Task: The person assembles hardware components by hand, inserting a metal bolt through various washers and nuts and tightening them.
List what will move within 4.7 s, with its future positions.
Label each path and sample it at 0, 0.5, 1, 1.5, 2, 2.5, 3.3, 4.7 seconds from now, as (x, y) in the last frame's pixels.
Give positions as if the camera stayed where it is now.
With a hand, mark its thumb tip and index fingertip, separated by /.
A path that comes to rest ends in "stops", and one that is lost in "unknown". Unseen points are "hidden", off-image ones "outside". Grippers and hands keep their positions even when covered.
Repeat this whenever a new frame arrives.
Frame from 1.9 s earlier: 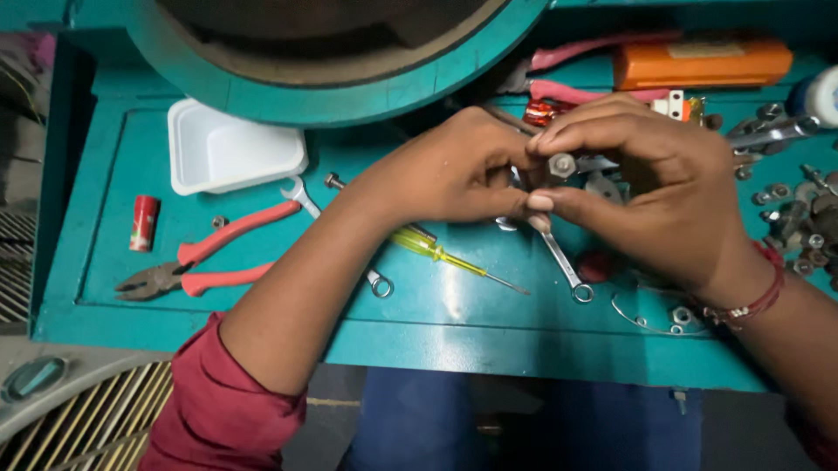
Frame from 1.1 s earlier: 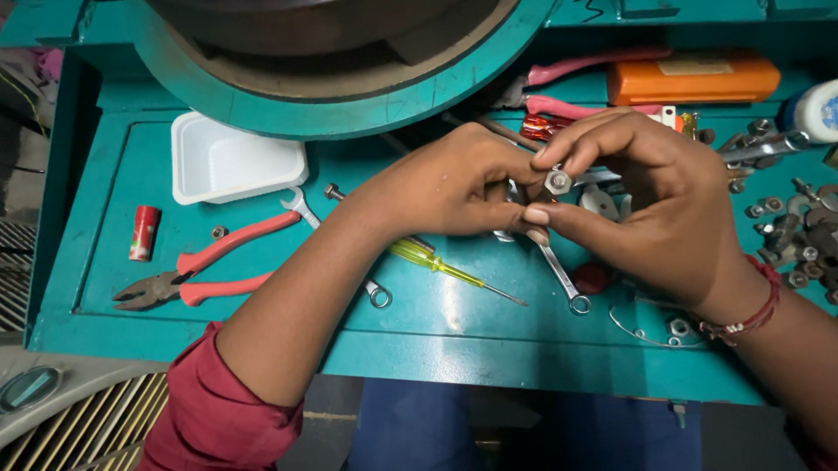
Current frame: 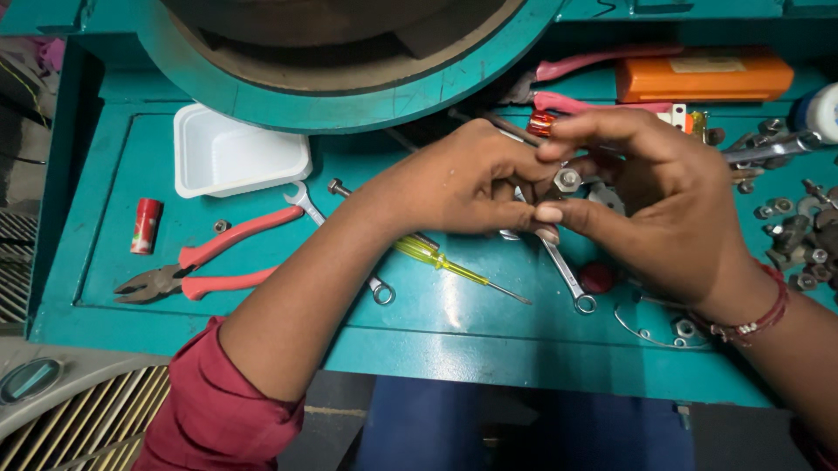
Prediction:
long metal bolt: (560, 187) (565, 185) (554, 192) (579, 188) (578, 178) (556, 201) (555, 205) (565, 204)
silver hex nut: (567, 181) (572, 178) (575, 185) (589, 179) (586, 167) (571, 187) (564, 195) (575, 194)
left hand: (557, 223)/(548, 208) (549, 225)/(555, 208) (548, 226)/(543, 218) (558, 216)/(564, 213) (566, 209)/(575, 210) (481, 230)/(485, 206) (511, 247)/(508, 225) (554, 251)/(546, 234)
right hand: (556, 212)/(561, 141) (563, 211)/(565, 140) (562, 213)/(561, 175) (571, 205)/(610, 185) (572, 198)/(564, 152) (565, 213)/(552, 169) (561, 212)/(554, 180) (571, 214)/(569, 179)

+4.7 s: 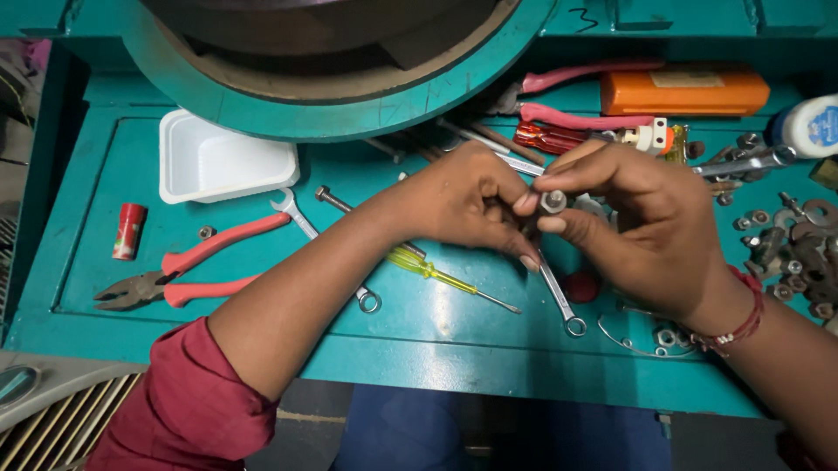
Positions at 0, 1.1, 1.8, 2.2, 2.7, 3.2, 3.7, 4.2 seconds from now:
right hand: (549, 221)/(547, 187) (548, 222)/(556, 191) (553, 218)/(546, 165) (557, 221)/(543, 185) (552, 212)/(540, 184) (530, 230)/(534, 183) (538, 243)/(544, 168) (565, 217)/(551, 182)

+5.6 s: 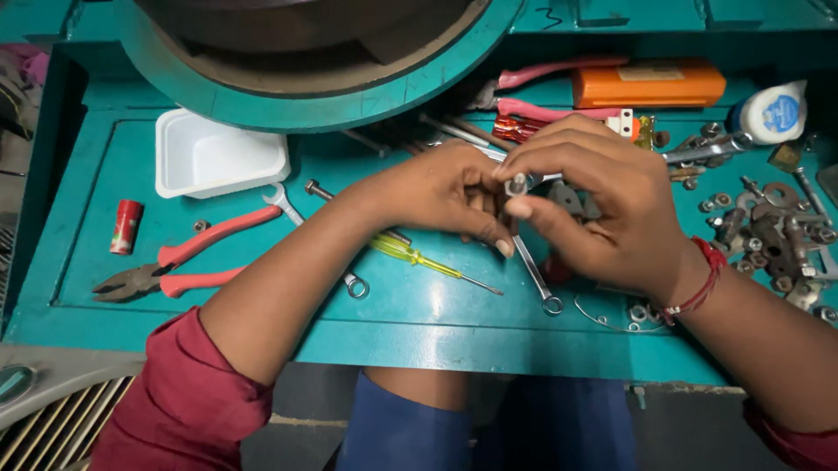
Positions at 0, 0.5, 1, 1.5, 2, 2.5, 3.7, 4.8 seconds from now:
long metal bolt: (513, 194) (497, 197) (529, 180) (535, 187) (551, 196) (550, 205) (544, 201) (540, 200)
silver hex nut: (516, 186) (507, 195) (534, 174) (535, 181) (547, 185) (544, 194) (542, 191) (537, 190)
left hand: (506, 252)/(510, 234) (502, 247)/(515, 232) (526, 245)/(527, 221) (525, 255)/(525, 235) (517, 249)/(525, 244) (515, 262)/(514, 242) (519, 253)/(525, 247) (522, 265)/(527, 247)
right hand: (504, 204)/(504, 171) (519, 209)/(503, 180) (521, 199)/(510, 166) (516, 205)/(514, 178) (518, 219)/(500, 167) (536, 222)/(499, 186) (534, 210)/(535, 177) (541, 209)/(534, 175)

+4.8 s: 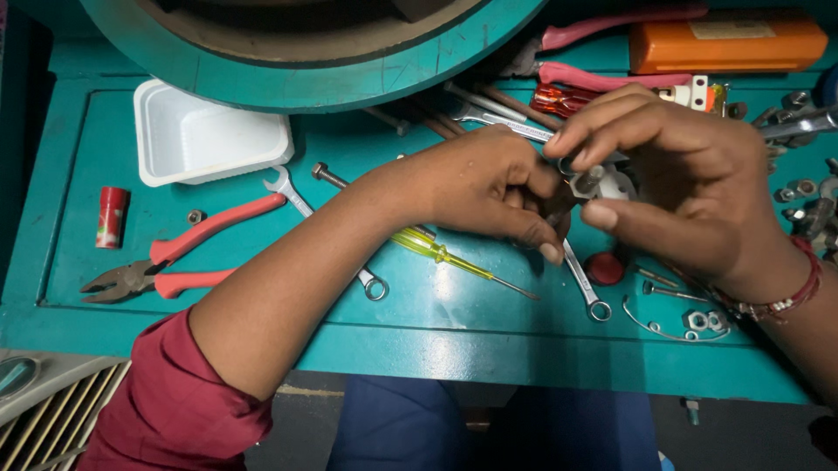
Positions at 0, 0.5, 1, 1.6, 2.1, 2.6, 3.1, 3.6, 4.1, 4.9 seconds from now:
long metal bolt: (577, 191) (577, 191) (576, 190) (572, 196) (626, 201) (588, 192) (585, 192) (579, 197) (583, 197) (571, 209)
silver hex nut: (584, 186) (584, 186) (583, 184) (579, 191) (634, 200) (595, 190) (591, 191) (585, 196) (589, 198) (577, 207)
left hand: (555, 266)/(558, 243) (555, 258)/(554, 243) (555, 262)/(547, 240) (561, 263)/(560, 248) (569, 243)/(584, 217) (554, 252)/(560, 237) (563, 259)/(568, 230) (555, 262)/(552, 238) (558, 246)/(562, 233) (549, 256)/(561, 243)
right hand: (588, 208)/(580, 167) (594, 215)/(579, 153) (613, 206)/(580, 147) (580, 217)/(581, 134) (556, 238)/(548, 186) (583, 224)/(561, 177) (559, 221)/(547, 183) (587, 232)/(550, 187) (560, 232)/(543, 186) (563, 238)/(555, 174)

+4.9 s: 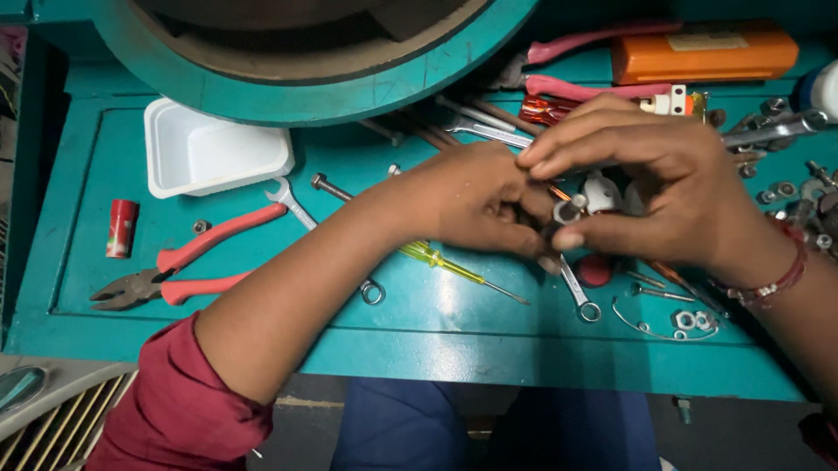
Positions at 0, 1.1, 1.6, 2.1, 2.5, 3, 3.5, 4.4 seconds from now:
long metal bolt: (564, 215) (559, 218) (551, 220) (550, 226) (553, 223) (557, 211) (555, 211) (558, 190)
silver hex nut: (567, 212) (564, 216) (555, 218) (555, 226) (557, 224) (560, 215) (558, 216) (559, 199)
left hand: (544, 261)/(556, 248) (542, 262)/(537, 248) (540, 273)/(542, 257) (527, 260)/(534, 254) (543, 283)/(546, 261) (545, 266)/(538, 250) stops
right hand: (555, 242)/(546, 181) (545, 246)/(556, 204) (563, 249)/(546, 206) (542, 255)/(546, 208) (567, 248)/(551, 212) (536, 254)/(525, 211) (557, 232)/(569, 196) (544, 224)/(552, 190)

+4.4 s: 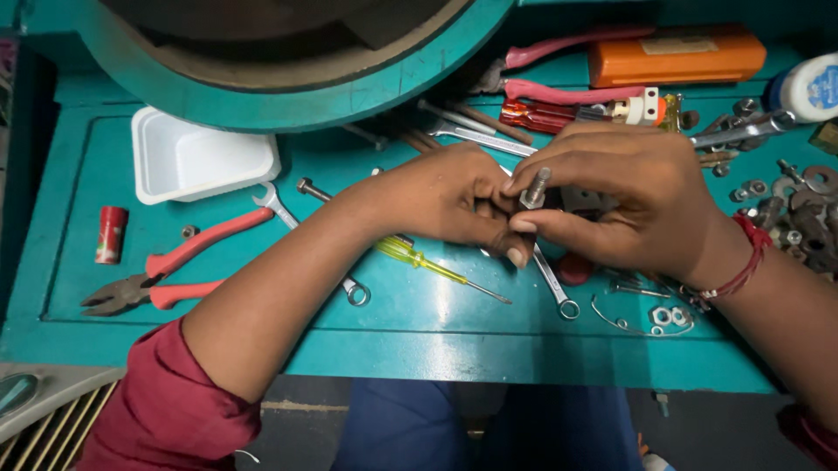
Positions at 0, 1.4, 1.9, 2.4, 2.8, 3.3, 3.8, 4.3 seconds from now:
left hand: (522, 269)/(516, 254) (523, 257)/(534, 249) (519, 263)/(524, 254) (517, 253)/(524, 253) (523, 254)/(531, 255) (514, 252)/(519, 249) (520, 255)/(525, 251) (524, 252)/(526, 250)
right hand: (519, 223)/(524, 190) (534, 232)/(527, 184) (534, 226)/(533, 181) (541, 230)/(539, 185) (538, 234)/(531, 199) stops

